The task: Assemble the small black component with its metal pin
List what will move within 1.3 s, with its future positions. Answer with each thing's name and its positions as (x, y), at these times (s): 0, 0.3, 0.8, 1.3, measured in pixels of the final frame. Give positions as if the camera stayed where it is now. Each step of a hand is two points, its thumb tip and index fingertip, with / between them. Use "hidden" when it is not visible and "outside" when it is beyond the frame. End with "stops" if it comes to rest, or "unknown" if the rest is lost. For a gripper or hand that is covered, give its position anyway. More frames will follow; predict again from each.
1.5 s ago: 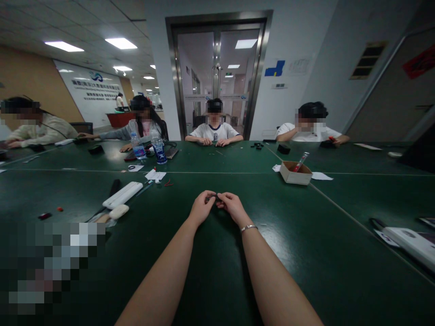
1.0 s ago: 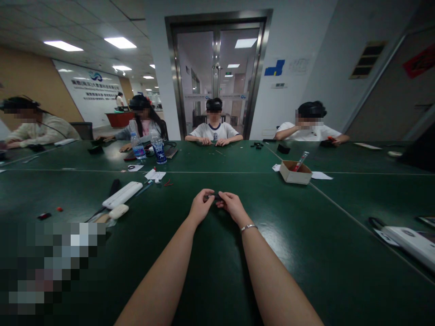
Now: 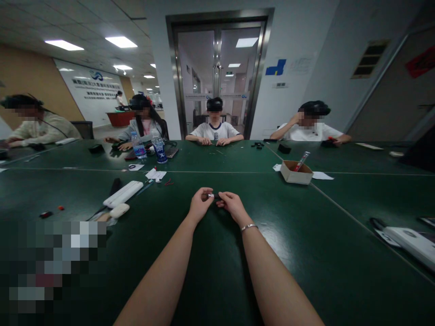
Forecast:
left hand: (214, 197)/(212, 191) (212, 193)/(214, 194) (211, 194)/(214, 193) (214, 201)/(216, 199)
right hand: (216, 193)/(219, 197) (216, 193)/(218, 197) (214, 197)/(217, 199) (217, 213)/(215, 207)

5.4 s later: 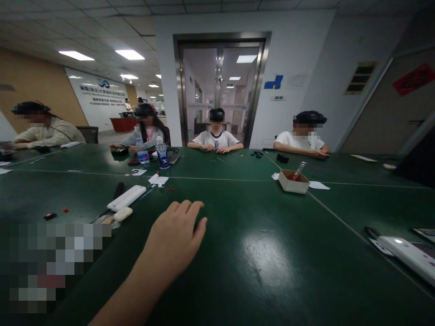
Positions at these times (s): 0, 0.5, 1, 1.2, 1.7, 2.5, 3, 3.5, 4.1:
small black component: hidden (194, 220) (217, 210) (218, 204) (221, 201) stops
left hand: (203, 222)/(203, 209) (195, 222)/(197, 218) (219, 206)/(218, 205) (221, 196)/(219, 197) stops

